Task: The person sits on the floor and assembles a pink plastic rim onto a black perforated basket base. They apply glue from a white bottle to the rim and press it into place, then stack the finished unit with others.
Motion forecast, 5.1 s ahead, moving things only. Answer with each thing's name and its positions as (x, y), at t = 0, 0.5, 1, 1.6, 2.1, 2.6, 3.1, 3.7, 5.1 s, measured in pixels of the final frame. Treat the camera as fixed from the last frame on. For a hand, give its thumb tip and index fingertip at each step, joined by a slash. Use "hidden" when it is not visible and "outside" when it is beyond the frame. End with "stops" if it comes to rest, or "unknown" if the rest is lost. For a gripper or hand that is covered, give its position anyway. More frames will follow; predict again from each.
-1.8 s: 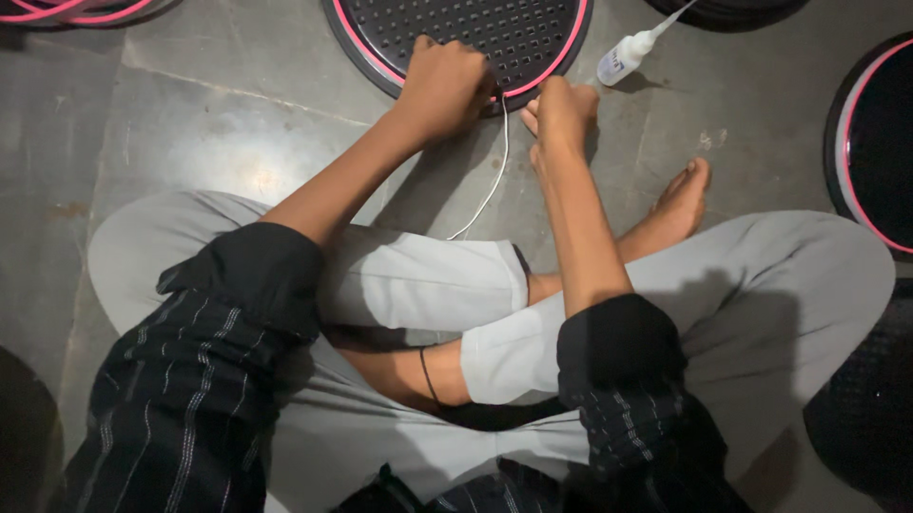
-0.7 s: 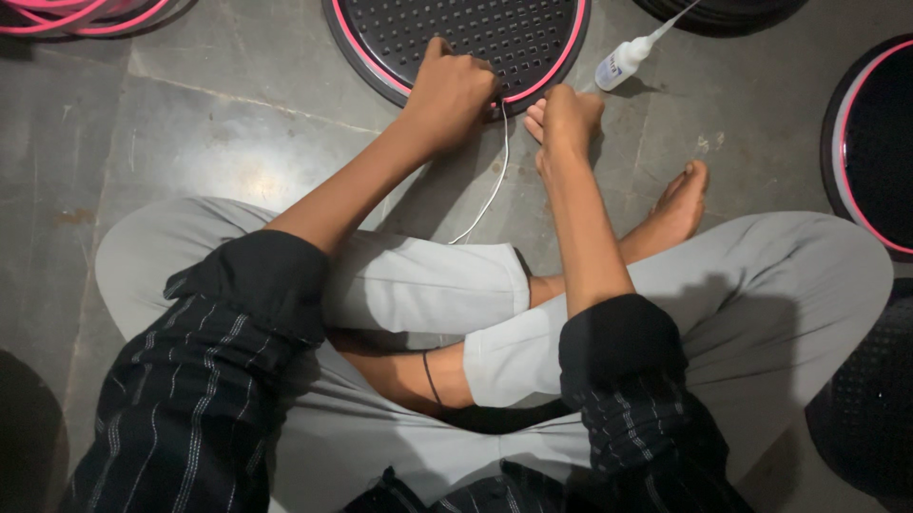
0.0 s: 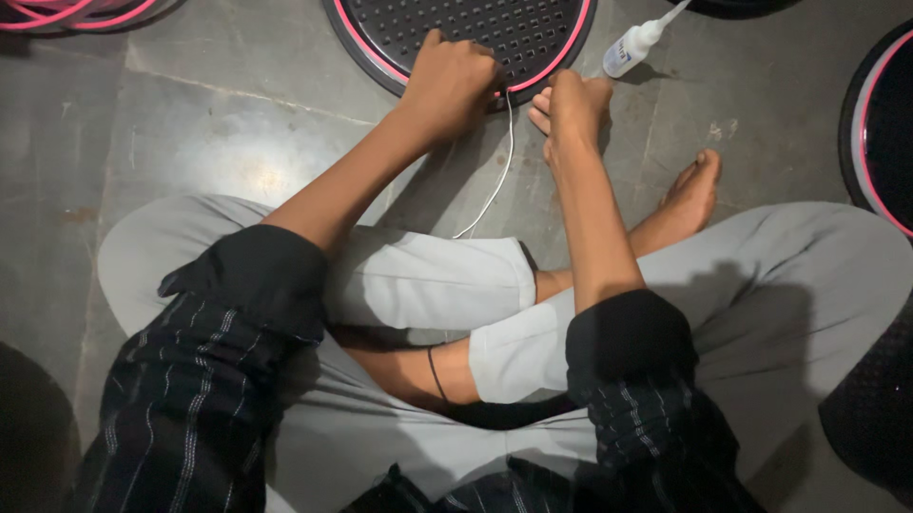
black perforated disc with pink rim: (462, 29) (462, 30) (461, 27) (460, 16) (459, 7) (458, 2) (460, 8) (460, 11) (462, 20)

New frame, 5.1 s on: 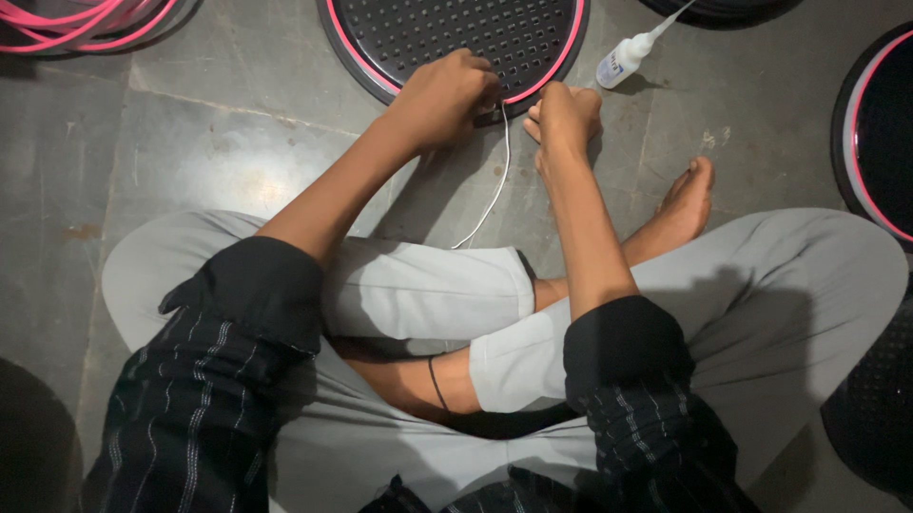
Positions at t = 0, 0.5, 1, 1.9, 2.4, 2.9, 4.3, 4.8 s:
black perforated disc with pink rim: (455, 34) (462, 35) (454, 14) outside outside outside outside outside
right hand: (549, 90)/(546, 92) (555, 89)/(563, 88) (552, 63)/(557, 70) (628, 12)/outside outside outside outside outside

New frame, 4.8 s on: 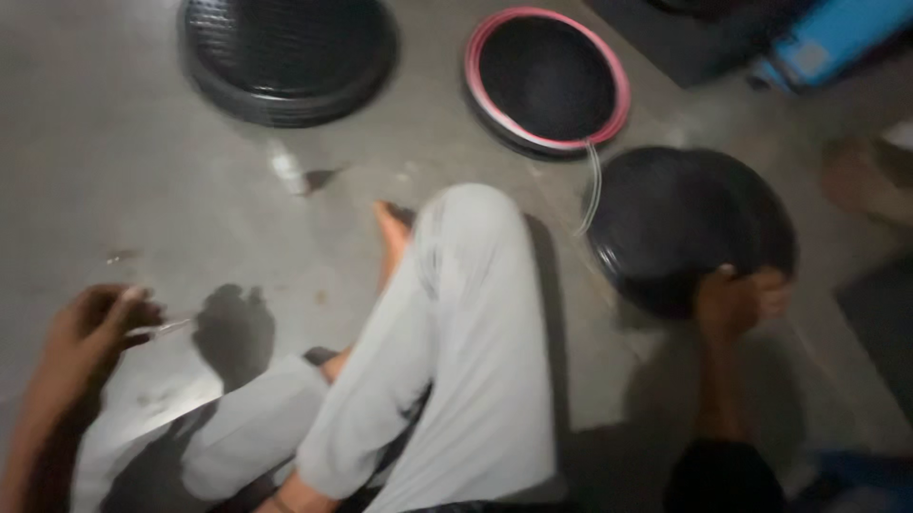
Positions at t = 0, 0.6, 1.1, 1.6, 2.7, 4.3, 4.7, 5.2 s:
black perforated disc: (285, 43) (285, 43) (313, 70) (292, 54) (313, 57) (110, 123) outside outside
black perforated disc: hidden hidden hidden hidden (312, 95) (102, 130) outside outside
left hand: (134, 293)/(138, 296) (141, 321)/(139, 325) (136, 309)/(137, 314) (208, 64)/(200, 72) (209, 35)/(205, 58) outside outside outside
right hand: (720, 262)/(755, 263) (430, 71)/(440, 82) (396, 39)/(428, 47) (446, 41)/(491, 50) (423, 11)/(457, 20) outside outside outside

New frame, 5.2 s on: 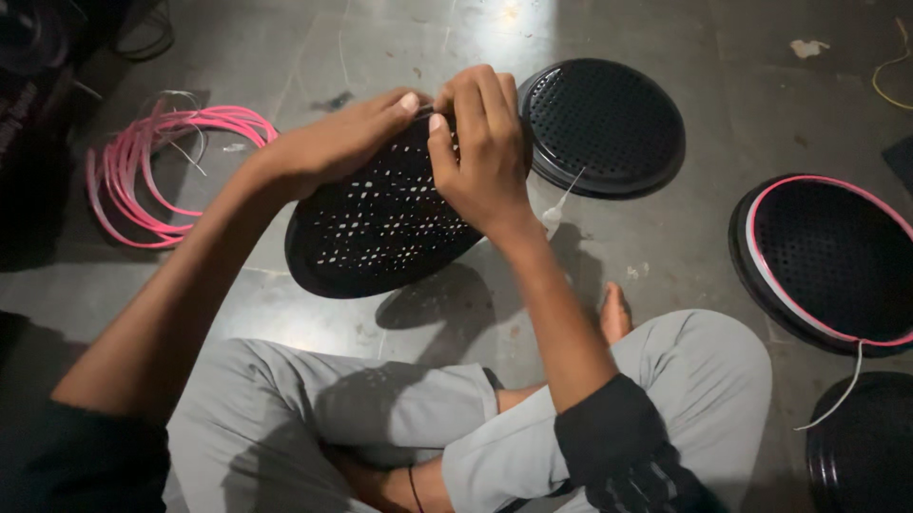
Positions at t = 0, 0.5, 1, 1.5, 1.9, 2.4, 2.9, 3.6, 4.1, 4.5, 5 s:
black perforated disc: (392, 192) (372, 200) (341, 173) (295, 178) (371, 238) (389, 241) (389, 272) stops
black perforated disc: (404, 202) (359, 219) (297, 253) (326, 168) (507, 95) (578, 96) (562, 131) stops
pink rim strip with white wire: hidden hidden hidden hidden hidden hidden hidden (147, 132) (395, 50) (405, 185) (347, 172)
left hand: (410, 105)/(430, 116) (426, 104)/(447, 113) (372, 99)/(383, 94) (259, 125)/(267, 117) (423, 272)/(435, 230) (435, 331)/(457, 295) (246, 191)/(243, 189) (182, 151)/(162, 135) (200, 48)/(190, 61) (337, 225)/(312, 221) (311, 206)/(297, 188)
right hand: (439, 121)/(447, 111) (426, 126)/(441, 117) (362, 164)/(391, 168) (517, 79)/(505, 71) (619, 100)/(625, 107) (620, 153)/(641, 131) (712, 129)/(718, 143) (625, 150)/(623, 142) (474, 162)/(497, 133) (541, 213)/(545, 212) (474, 226)/(492, 217)

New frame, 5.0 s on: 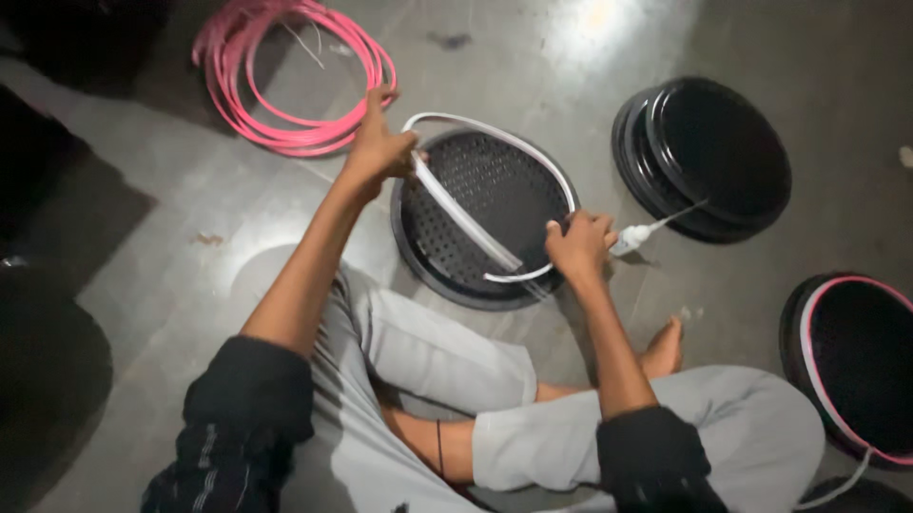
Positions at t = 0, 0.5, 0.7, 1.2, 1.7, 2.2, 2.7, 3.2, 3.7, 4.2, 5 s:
pink rim strip with white wire: (456, 120) (478, 113) (373, 171) (377, 264) (407, 301) (481, 302) (470, 319) (484, 326) (482, 327) (466, 337) (473, 334)
white glue bottle: (631, 239) (631, 239) (631, 239) (631, 239) (631, 239) (631, 239) (631, 239) (631, 239) (631, 239) (631, 239) (580, 208)
left hand: (414, 139)/(406, 118) (484, 116)/(448, 69) (451, 37)/(426, 38) (383, 167)/(378, 174) (382, 176)/(383, 159) (404, 199)/(393, 183) (418, 173)/(427, 160) (404, 219)/(399, 226) (426, 167)/(432, 157) (450, 146)/(459, 142) (451, 145)/(460, 140)
right hand: (549, 214)/(567, 211) (694, 174)/(689, 170) (722, 73)/(717, 73) (556, 207)/(585, 183) (552, 233)/(554, 206) (558, 147)/(546, 134) (581, 216)/(579, 187) (566, 173)/(552, 156) (565, 191)/(567, 178) (618, 293)/(643, 310) (605, 251)/(614, 228)

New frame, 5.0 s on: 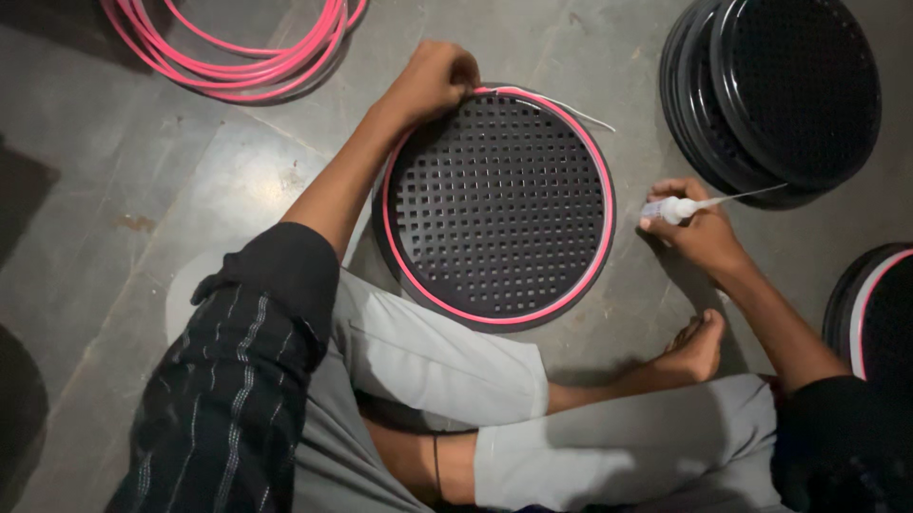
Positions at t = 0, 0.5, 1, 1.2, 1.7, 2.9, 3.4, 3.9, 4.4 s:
pink rim strip with white wire: (492, 321) (492, 322) (502, 324) (514, 324) stops
white glue bottle: (668, 211) (671, 188) (599, 149) (585, 141) (577, 122) (572, 88) (629, 93) (619, 85) (617, 86)
right hand: (645, 224)/(656, 196) (651, 202)/(677, 178) (598, 166)/(612, 136) (594, 157)/(597, 129) (594, 135)/(593, 117) (610, 99)/(597, 86) (648, 114)/(647, 91) (616, 96)/(646, 61) (623, 114)/(647, 75)

